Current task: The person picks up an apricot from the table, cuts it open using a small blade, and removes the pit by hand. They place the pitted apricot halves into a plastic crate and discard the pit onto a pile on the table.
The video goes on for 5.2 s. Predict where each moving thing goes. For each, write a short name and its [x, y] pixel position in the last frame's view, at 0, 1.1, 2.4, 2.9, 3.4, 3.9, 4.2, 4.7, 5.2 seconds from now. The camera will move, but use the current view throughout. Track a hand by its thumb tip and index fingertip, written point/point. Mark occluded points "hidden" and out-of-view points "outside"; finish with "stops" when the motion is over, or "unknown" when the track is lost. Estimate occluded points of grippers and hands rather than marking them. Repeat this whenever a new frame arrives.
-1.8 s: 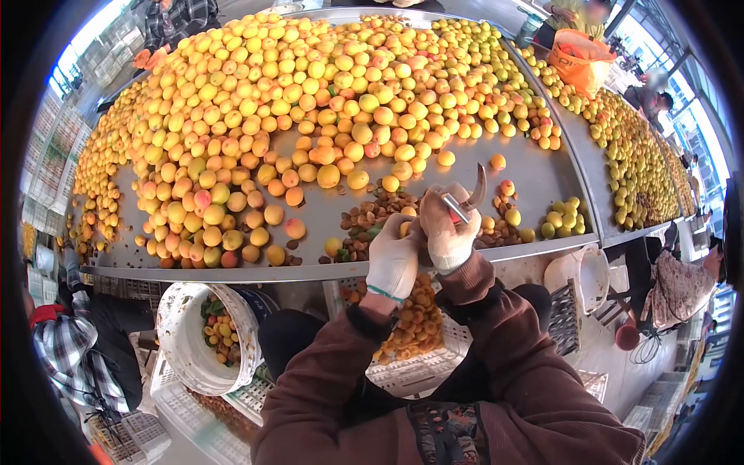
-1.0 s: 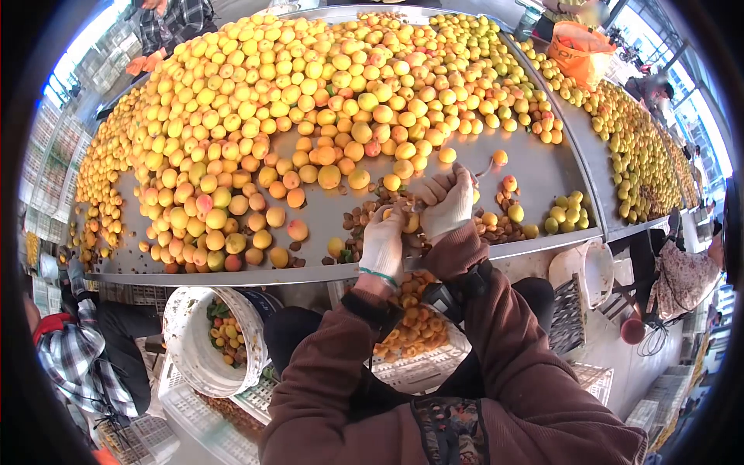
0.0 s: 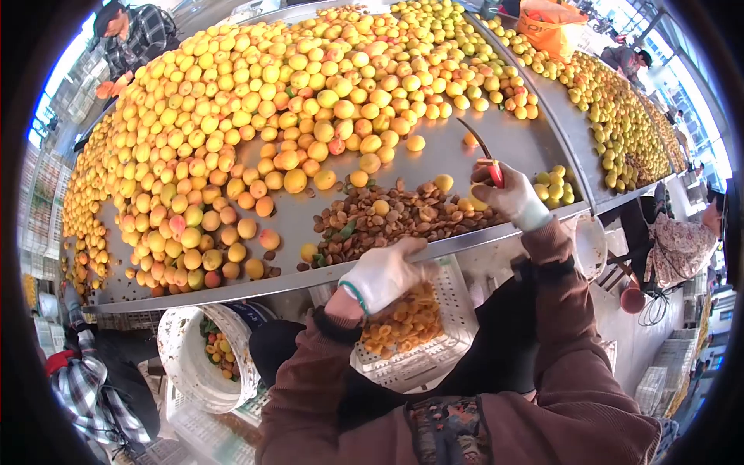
curved knife with red handle: [489, 160] [426, 214] [405, 214] [389, 214] [379, 231] [386, 225] [384, 222] [374, 231] [407, 193]
yellow apricot: [479, 200] [400, 221] [383, 213] [379, 210] [367, 211] [369, 211] [372, 212] [363, 217] hidden
left hand: [427, 266]/[422, 245] [387, 222]/[400, 202] [385, 212]/[378, 198] [359, 212]/[378, 195] [349, 203]/[364, 191] [361, 205]/[367, 195] [373, 210]/[373, 192] [364, 219]/[372, 221] [387, 221]/[391, 219]
right hand: [474, 195]/[478, 174] [430, 231]/[416, 232] [403, 226]/[411, 227] [395, 239]/[391, 235] [380, 249]/[394, 239] [384, 245]/[392, 240] [380, 243]/[392, 236] [376, 245]/[389, 233] [399, 211]/[405, 216]

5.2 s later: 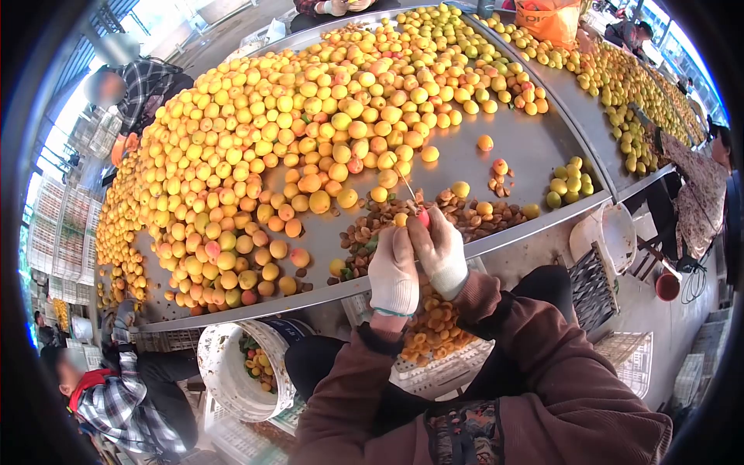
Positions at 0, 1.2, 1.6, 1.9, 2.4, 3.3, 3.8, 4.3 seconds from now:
curved knife with red handle: [417, 205] [411, 205] [452, 164] [443, 177] [429, 186] [409, 159] [484, 128] [426, 205]
yellow apricot: hidden [405, 251] [393, 240] [402, 241] [392, 234] [377, 223] [410, 265] hidden
orange apricot: [484, 143] [484, 143] [484, 143] [484, 143] [484, 143] [484, 143] [487, 133] [415, 215]
left hand: [401, 232]/[407, 230] [386, 225]/[410, 228] [370, 219]/[397, 227] [382, 221]/[405, 233] [392, 228]/[387, 221] [360, 208]/[378, 211] [414, 256]/[422, 246] [410, 218]/[415, 201]
right hand: [411, 222]/[419, 226] [401, 224]/[407, 227] [432, 171]/[429, 192] [411, 175]/[416, 205] [392, 181]/[397, 211] [383, 164]/[393, 193] [477, 140]/[485, 129] [422, 228]/[422, 207]

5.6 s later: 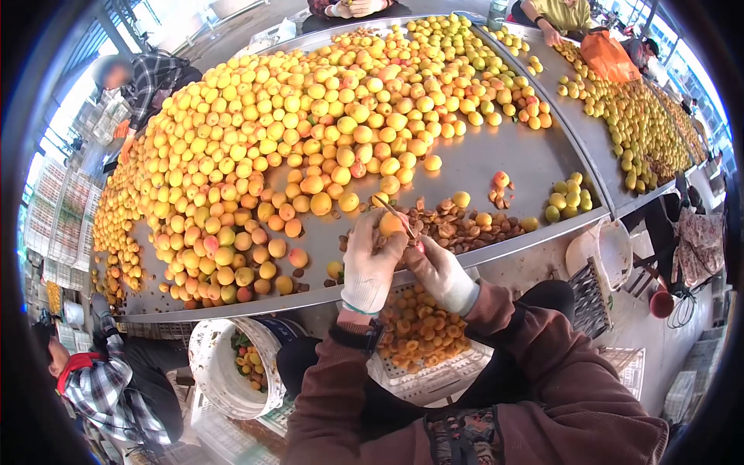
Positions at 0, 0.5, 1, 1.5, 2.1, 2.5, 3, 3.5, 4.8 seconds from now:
curved knife with red handle: [406, 226] [395, 244] [402, 240] [399, 237] [403, 227] [401, 228] [446, 198] [437, 198] [434, 172]
orange apricot: [393, 224] [376, 226] [380, 225] [381, 221] [383, 232] [403, 244] [410, 238] [390, 242] hidden
left hand: [395, 232]/[385, 212] [365, 225]/[380, 217] [382, 224]/[390, 213] [376, 216]/[386, 206] [363, 222]/[396, 224] [390, 230]/[407, 235] [389, 230]/[413, 232] [373, 224]/[401, 226] [372, 205]/[383, 207]
right hand: [407, 250]/[407, 253] [399, 257]/[409, 248] [401, 251]/[409, 244] [396, 248]/[400, 239] [394, 250]/[406, 222] [395, 251]/[410, 232] [435, 211]/[427, 216] [422, 216]/[424, 223] [414, 168]/[411, 196]

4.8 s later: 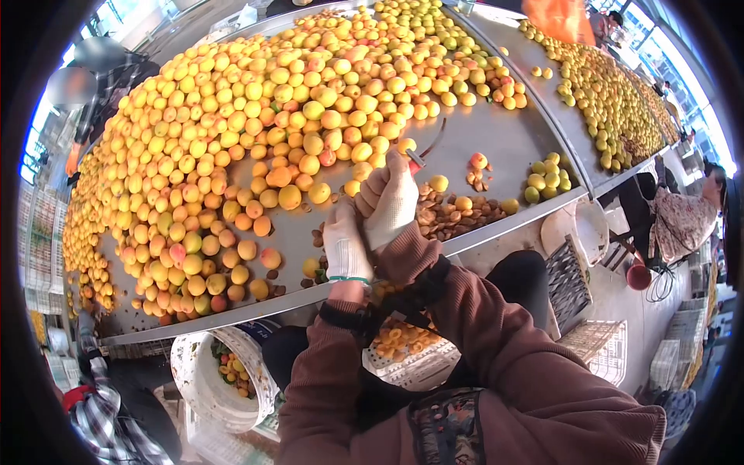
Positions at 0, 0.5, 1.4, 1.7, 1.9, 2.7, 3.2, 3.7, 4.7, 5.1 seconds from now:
curved knife with red handle: [416, 158] [466, 128] [422, 218] [406, 234] [405, 238] [388, 242] [399, 228] [399, 230] [391, 235] [421, 206]
red-blushed apricot: [478, 160] [476, 163] [392, 233] [385, 230] [385, 232] [379, 234] [391, 225] [389, 222] [396, 244] [398, 252]
left hand: [348, 197]/[360, 198] [360, 210]/[359, 214] [378, 226]/[395, 218] [366, 223]/[384, 213] [373, 221]/[383, 217] [357, 226]/[391, 224] [385, 223]/[387, 212] [393, 225]/[390, 209] [387, 239]/[398, 241] [377, 228]/[398, 238]
right hand: [393, 154]/[392, 185] [456, 136]/[464, 139] [426, 239]/[419, 231] [411, 250]/[414, 253] [410, 254]/[409, 258] [395, 258]/[406, 247] [401, 249]/[397, 245] [399, 249]/[399, 238] [397, 247]/[408, 242] [417, 224]/[413, 231]

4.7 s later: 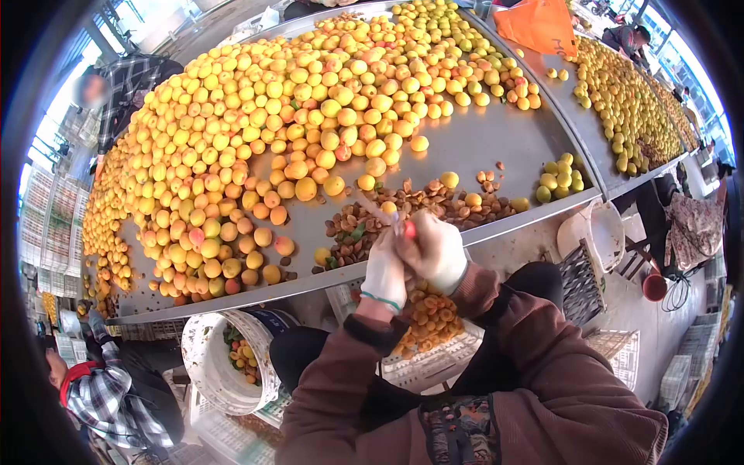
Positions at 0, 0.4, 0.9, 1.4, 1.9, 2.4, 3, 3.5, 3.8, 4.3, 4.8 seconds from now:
curved knife with red handle: [395, 223] [425, 196] [468, 172] [439, 213] [414, 215] [425, 144] [434, 160] [402, 212] [392, 225] [394, 230] [386, 235]
yellow apricot: [449, 179] [449, 179] [449, 179] [449, 179] [449, 179] [441, 183] [430, 188] [376, 215] [373, 217] [379, 222] [367, 216]
left hand: [393, 229]/[404, 231] [383, 216]/[403, 228] [392, 218]/[404, 226] [394, 219]/[404, 224] [390, 225]/[398, 219] [348, 192]/[351, 189] [400, 218]/[400, 203] [354, 209]/[374, 199] [348, 212]/[375, 206] [361, 214]/[377, 206] [346, 210]/[377, 207]
right hand: [400, 235]/[412, 231] [420, 213]/[417, 221] [440, 182]/[440, 204] [407, 196]/[410, 215] [382, 206]/[385, 216] [402, 146]/[408, 169] [427, 182]/[434, 185] [403, 228]/[392, 228] [392, 244]/[385, 240] [394, 248]/[391, 252] [384, 246]/[389, 233]

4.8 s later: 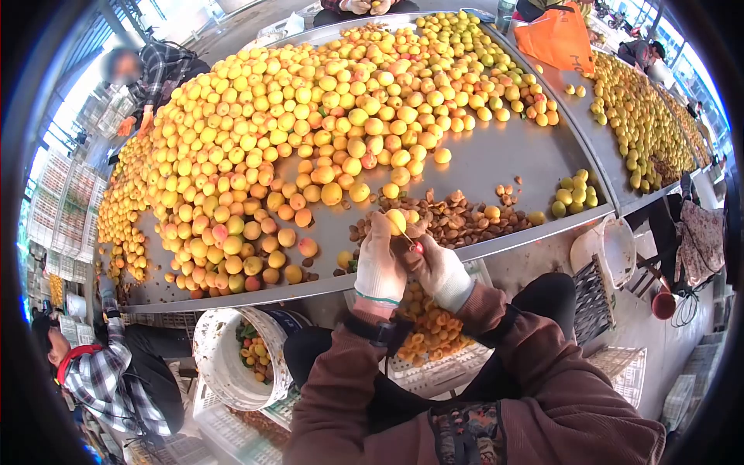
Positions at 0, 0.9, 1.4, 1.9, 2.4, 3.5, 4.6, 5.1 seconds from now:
curved knife with red handle: [410, 241] [414, 235] [408, 243] [425, 210] [412, 226] [480, 174] [478, 163] [483, 200]
yellow apricot: [394, 222] [394, 216] [395, 228] hidden hidden [422, 262] hidden [370, 222]
left hand: [375, 215]/[404, 213] [405, 221]/[401, 203] [371, 217]/[411, 228] [416, 232]/[425, 231] [409, 234]/[422, 234] [404, 221]/[424, 229] [381, 208]/[394, 210] [362, 196]/[381, 199]
right hand: [408, 251]/[412, 240] [412, 246]/[409, 245] [404, 254]/[413, 236] [423, 232]/[434, 226] [413, 240]/[426, 237] [457, 173]/[456, 206] [457, 159]/[456, 191] [481, 206]/[490, 200]

